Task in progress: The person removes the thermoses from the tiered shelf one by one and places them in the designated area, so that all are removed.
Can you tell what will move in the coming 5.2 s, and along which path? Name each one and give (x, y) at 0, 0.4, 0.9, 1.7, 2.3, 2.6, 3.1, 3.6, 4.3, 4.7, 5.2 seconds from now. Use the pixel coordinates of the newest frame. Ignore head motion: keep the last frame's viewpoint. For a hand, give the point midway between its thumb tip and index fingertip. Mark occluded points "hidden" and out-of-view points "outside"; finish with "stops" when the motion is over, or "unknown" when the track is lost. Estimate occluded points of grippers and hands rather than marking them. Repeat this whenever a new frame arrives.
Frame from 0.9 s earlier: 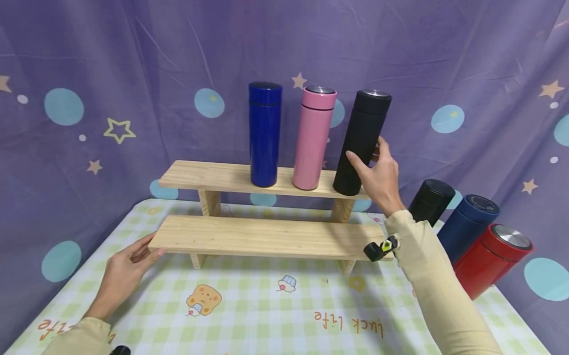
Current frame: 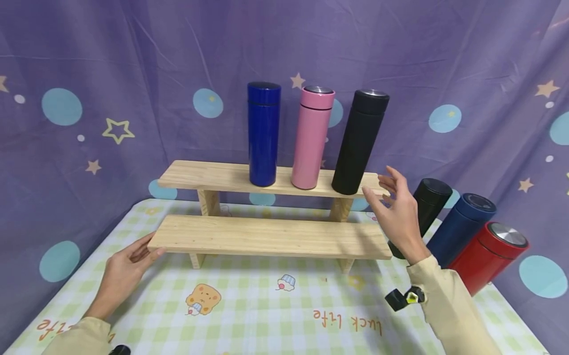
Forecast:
red thermos: (483, 260) (483, 260) (483, 260) (483, 260) (483, 260) (483, 260) (483, 260) (477, 263) (475, 262) (471, 257) (459, 245)
right hand: (369, 178) (379, 201) (404, 230) (447, 267) (476, 279) (479, 280) (478, 269) (475, 264) (472, 264) (467, 259) (452, 248)

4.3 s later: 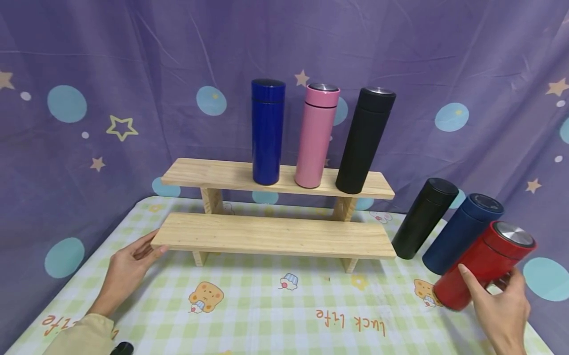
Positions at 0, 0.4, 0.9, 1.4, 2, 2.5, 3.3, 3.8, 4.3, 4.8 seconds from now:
red thermos: (483, 264) (479, 259) (468, 248) (451, 235) (409, 219) (373, 213) (330, 206) (308, 203) (290, 201) (275, 198)
right hand: (478, 265) (473, 260) (458, 249) (439, 238) (399, 223) (363, 214) (320, 206) (299, 202) (280, 199) (266, 196)

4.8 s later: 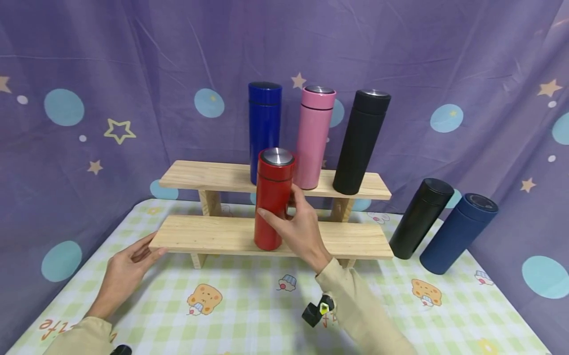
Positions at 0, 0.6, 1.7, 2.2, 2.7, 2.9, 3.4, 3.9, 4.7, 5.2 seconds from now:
red thermos: (273, 199) (263, 198) stops
right hand: (264, 198) (254, 198) (255, 198) (281, 206) (318, 216) (336, 221) (379, 227) (409, 231) (418, 227) (416, 221)

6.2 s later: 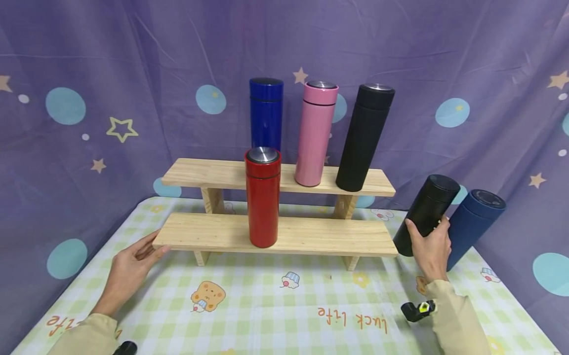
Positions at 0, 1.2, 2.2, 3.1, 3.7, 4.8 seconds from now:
glossy all-black thermos: (426, 215) (432, 208) (429, 202) (389, 203) (358, 201) (325, 197)
right hand: (420, 217) (425, 210) (417, 207) (378, 209) (347, 207) (316, 202)

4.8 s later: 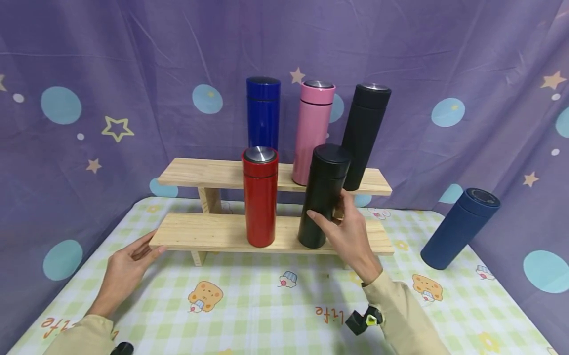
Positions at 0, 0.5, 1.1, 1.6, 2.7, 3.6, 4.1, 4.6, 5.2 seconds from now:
right hand: (313, 201) (308, 202) (313, 202) (338, 215) (410, 239) (448, 244) (458, 242) (460, 234) (459, 228)

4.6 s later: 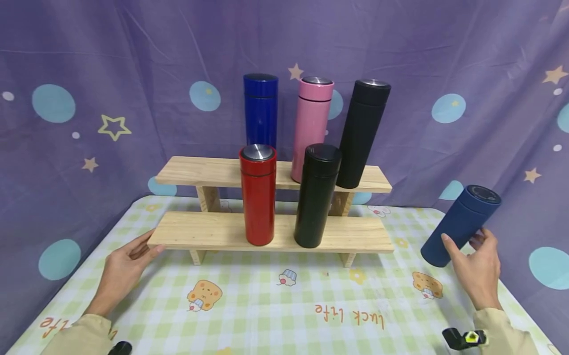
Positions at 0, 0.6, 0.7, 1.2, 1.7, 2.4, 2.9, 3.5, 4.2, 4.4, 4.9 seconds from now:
matte navy blue thermos: (461, 226) (461, 226) (460, 226) (460, 226) (460, 226) (459, 219) (456, 214) (445, 207) (416, 203) (407, 203) (386, 201)
right hand: (460, 231) (459, 225) (459, 225) (458, 224) (458, 226) (455, 219) (450, 213) (435, 208) (407, 205) (398, 204) (378, 201)

